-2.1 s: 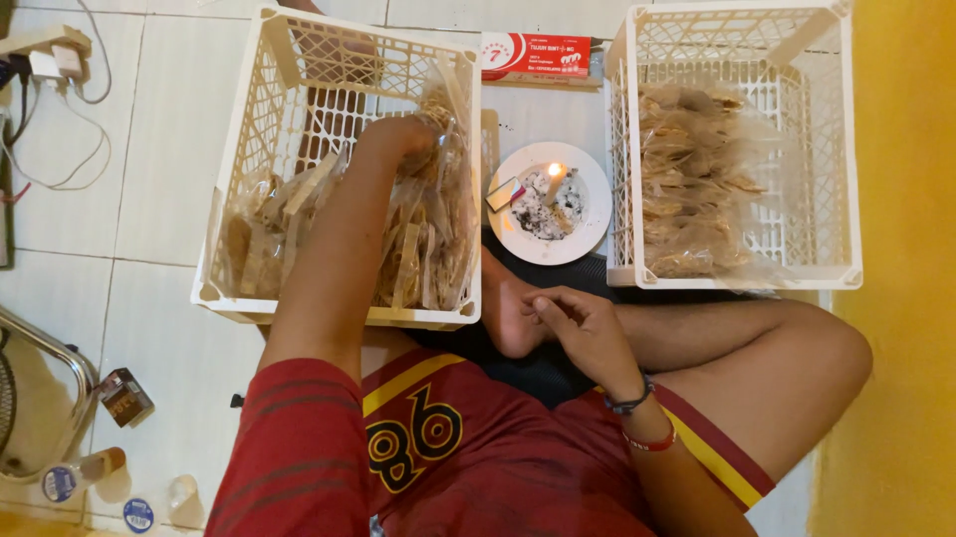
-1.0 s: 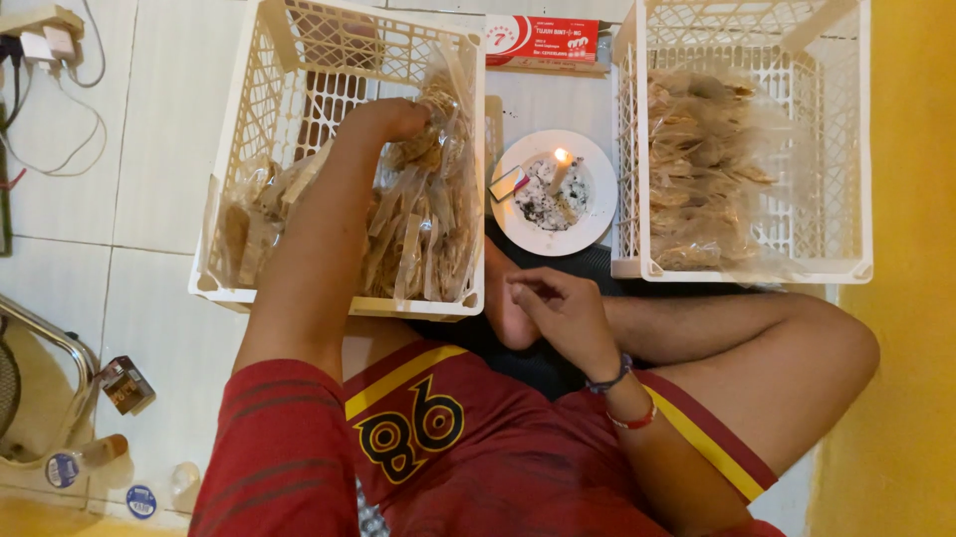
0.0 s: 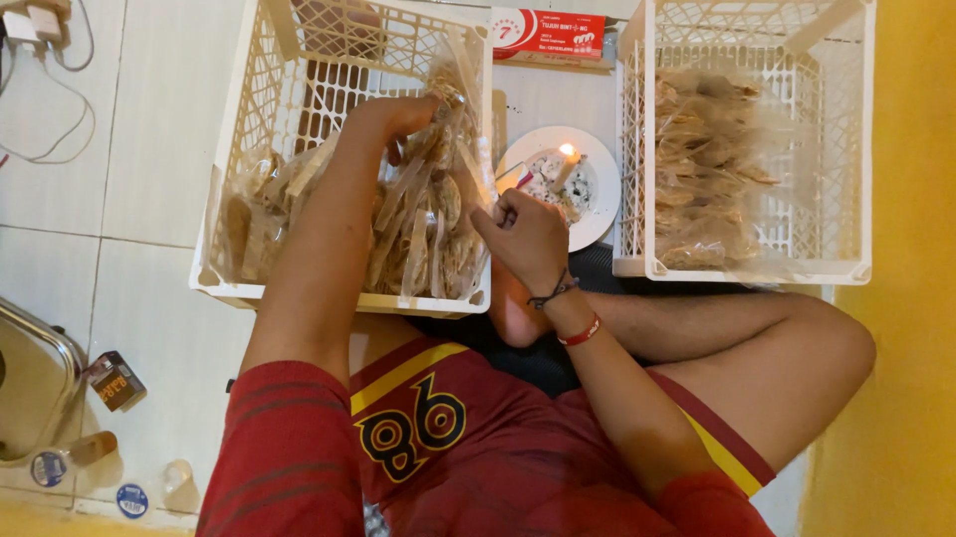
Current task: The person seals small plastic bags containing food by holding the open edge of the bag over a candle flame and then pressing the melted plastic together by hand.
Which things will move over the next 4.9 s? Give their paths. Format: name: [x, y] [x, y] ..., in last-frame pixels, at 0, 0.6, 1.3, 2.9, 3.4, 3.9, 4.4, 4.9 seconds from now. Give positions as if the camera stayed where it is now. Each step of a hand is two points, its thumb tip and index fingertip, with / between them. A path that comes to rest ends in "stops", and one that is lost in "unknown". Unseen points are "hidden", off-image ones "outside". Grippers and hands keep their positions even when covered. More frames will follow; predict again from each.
clear bag of round crackers: [427, 142] [426, 140] [465, 207] stops
clear bag of round crackers: hidden hidden hidden [663, 330] [674, 369] [671, 357] [655, 397] [646, 417]
left hand: [442, 93]/[426, 92] [433, 88]/[411, 89] [401, 331]/[411, 247] unknown
right hand: [479, 210]/[509, 233] [542, 306]/[565, 322] [805, 126]/[807, 118] [738, 303]/[734, 307] [748, 337]/[750, 342] [720, 329]/[714, 335] [703, 371]/[706, 370] [733, 384]/[710, 357]

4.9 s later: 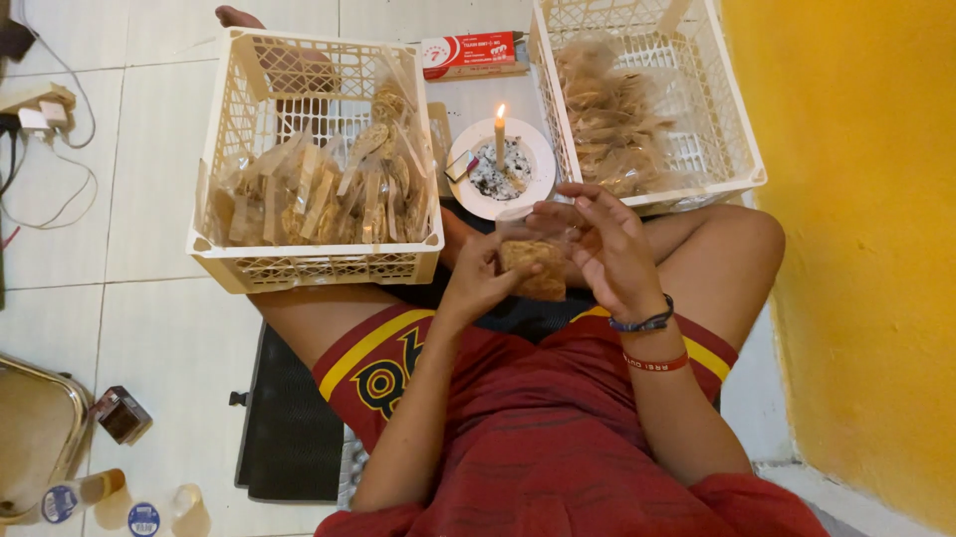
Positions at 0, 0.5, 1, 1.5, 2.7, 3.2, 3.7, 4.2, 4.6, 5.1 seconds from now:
clear bag of round crackers: [533, 261] [530, 256] [535, 241] [519, 234] [548, 259] [538, 254] [519, 256] [522, 253] [525, 246] [531, 245]
left hand: [534, 269]/[534, 238] [550, 298]/[542, 241] [554, 276]/[550, 249] [538, 263]/[531, 234] [556, 289]/[557, 269] [548, 283]/[545, 260] [535, 286]/[532, 262] [536, 283]/[534, 261] [532, 267]/[498, 221] [532, 262]/[525, 224]
right hand: [578, 201]/[561, 189] [574, 187]/[553, 195] [564, 189]/[547, 198] [562, 232]/[562, 233] [587, 235]/[574, 242] [593, 226]/[577, 244] [549, 258]/[551, 242] [550, 256]/[554, 234] [552, 233]/[548, 238] [575, 233]/[569, 218]

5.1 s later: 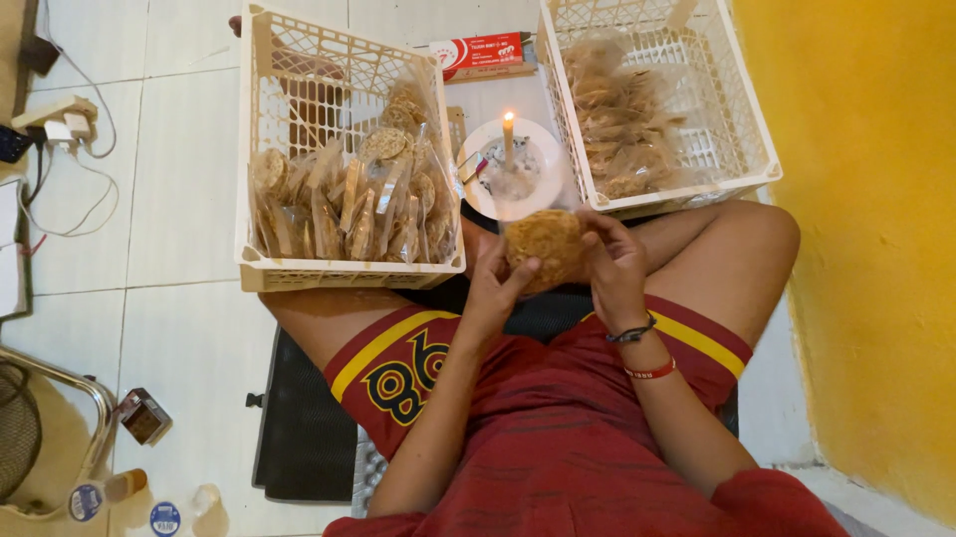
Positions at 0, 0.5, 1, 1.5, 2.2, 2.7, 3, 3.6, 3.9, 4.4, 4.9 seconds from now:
clear bag of round crackers: [542, 242] [523, 202] [528, 233] [524, 220] [540, 211] [497, 229] [520, 234] [532, 232] [539, 239] stops
left hand: [544, 259]/[536, 221] [565, 247]/[500, 178] [531, 240]/[525, 197] [527, 237]/[501, 182] [536, 239]/[475, 183] [510, 223]/[473, 168] [537, 240]/[525, 183] [528, 238]/[522, 208] [532, 243]/[534, 211] [543, 260]/[531, 211] [543, 251]/[537, 215]
right hand: [587, 229]/[581, 214] [541, 252]/[552, 232] [570, 250]/[587, 204] [570, 246]/[580, 229] [546, 252]/[548, 242] [524, 290]/[525, 247] [547, 266]/[550, 217] [539, 272]/[552, 233] [539, 279]/[553, 236] [546, 276]/[548, 238] [587, 260]/[553, 244]

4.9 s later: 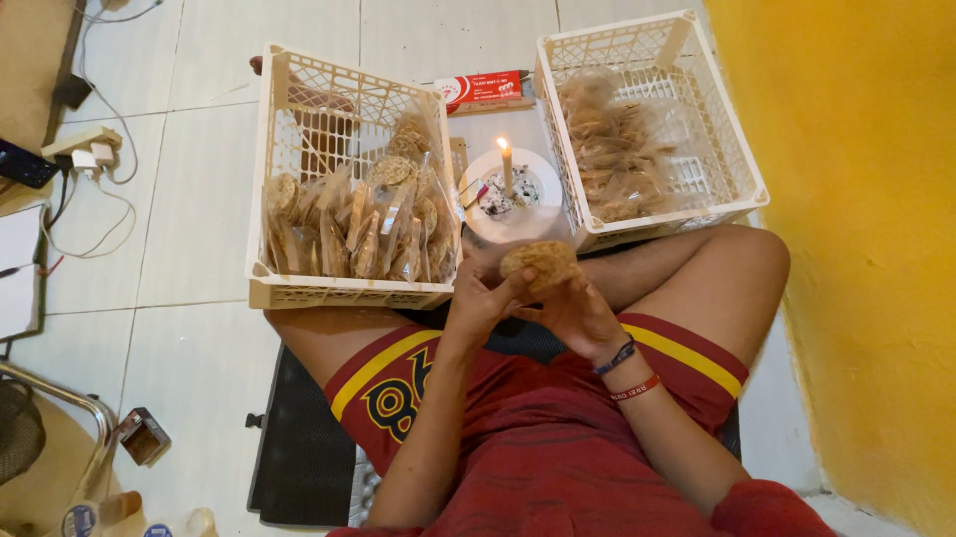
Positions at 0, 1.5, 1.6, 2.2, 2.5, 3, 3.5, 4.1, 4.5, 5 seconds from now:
clear bag of round crackers: [535, 260] [550, 254] [548, 254] [543, 255] [543, 262] [545, 263] [551, 254] [542, 249] [556, 241] [511, 251]
left hand: [536, 267]/[530, 234] [538, 244]/[540, 207] [551, 259]/[540, 211] [535, 254]/[539, 226] [539, 259]/[542, 230] [501, 234]/[537, 217] [544, 260]/[542, 226] [508, 229]/[528, 212] [535, 247]/[492, 198] [551, 262]/[501, 207]
right hand: [577, 276]/[546, 261] [591, 261]/[553, 245] [592, 264]/[554, 247] [596, 274]/[540, 257] [584, 280]/[540, 259] [592, 265]/[547, 252] [597, 262]/[556, 248] [605, 259]/[557, 247] [583, 275]/[560, 247] [525, 307]/[536, 265]

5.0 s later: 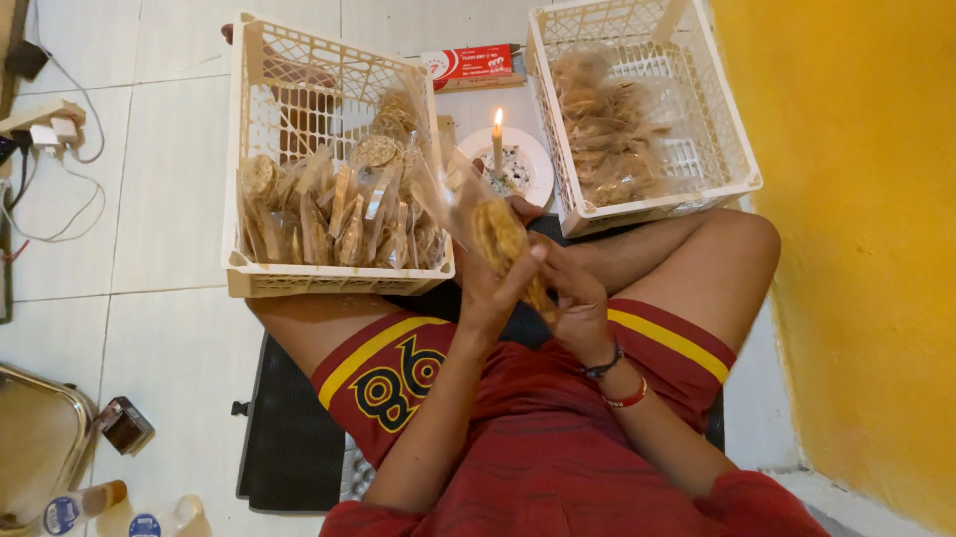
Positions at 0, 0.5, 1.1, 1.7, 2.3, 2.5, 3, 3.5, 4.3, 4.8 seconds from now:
clear bag of round crackers: [500, 239] [515, 252] [526, 249] [531, 257] [510, 255] [519, 257] [513, 247] [523, 249] [575, 247] [540, 246]
left hand: [542, 251]/[489, 193] [544, 254]/[525, 190] [537, 266]/[535, 212] [538, 269]/[537, 204] [509, 246]/[519, 213] [509, 252]/[514, 193] [490, 227]/[507, 206] [503, 230]/[521, 212] [506, 236]/[524, 210] [551, 259]/[537, 217]
right hand: [515, 297]/[527, 253] [548, 287]/[533, 268] [554, 278]/[538, 258] [538, 292]/[528, 260] [525, 297]/[514, 283] [527, 297]/[520, 276] [531, 291]/[519, 267] [524, 281]/[504, 258] [593, 269]/[560, 257] [566, 256]/[543, 251]

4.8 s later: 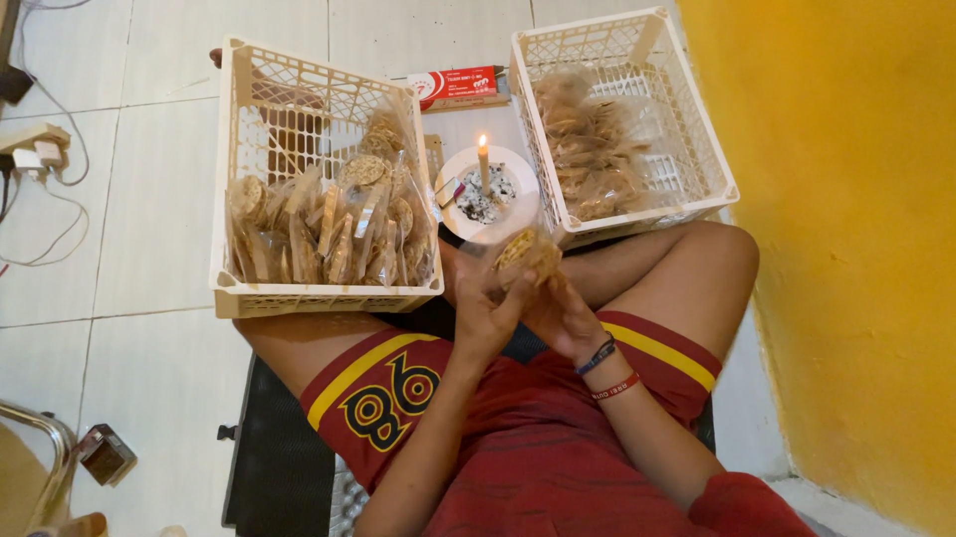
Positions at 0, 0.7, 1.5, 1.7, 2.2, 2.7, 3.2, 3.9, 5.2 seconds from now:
clear bag of round crackers: [526, 260] [523, 253] [521, 261] [515, 261] [521, 263] [512, 264] [495, 273] [508, 261] [520, 289]
left hand: [537, 272]/[523, 231] [541, 268]/[521, 215] [544, 274]/[526, 221] [528, 263]/[520, 248] [533, 276]/[505, 204] [514, 252]/[525, 255] [487, 285]/[459, 200] [516, 270]/[509, 236] [525, 300]/[523, 284]
right hand: [552, 269]/[530, 264] [551, 263]/[526, 265] [563, 264]/[509, 261] [544, 283]/[516, 269] [556, 267]/[516, 258] [542, 283]/[518, 267] [536, 289]/[517, 279] [538, 285]/[531, 268] [538, 278]/[539, 257]

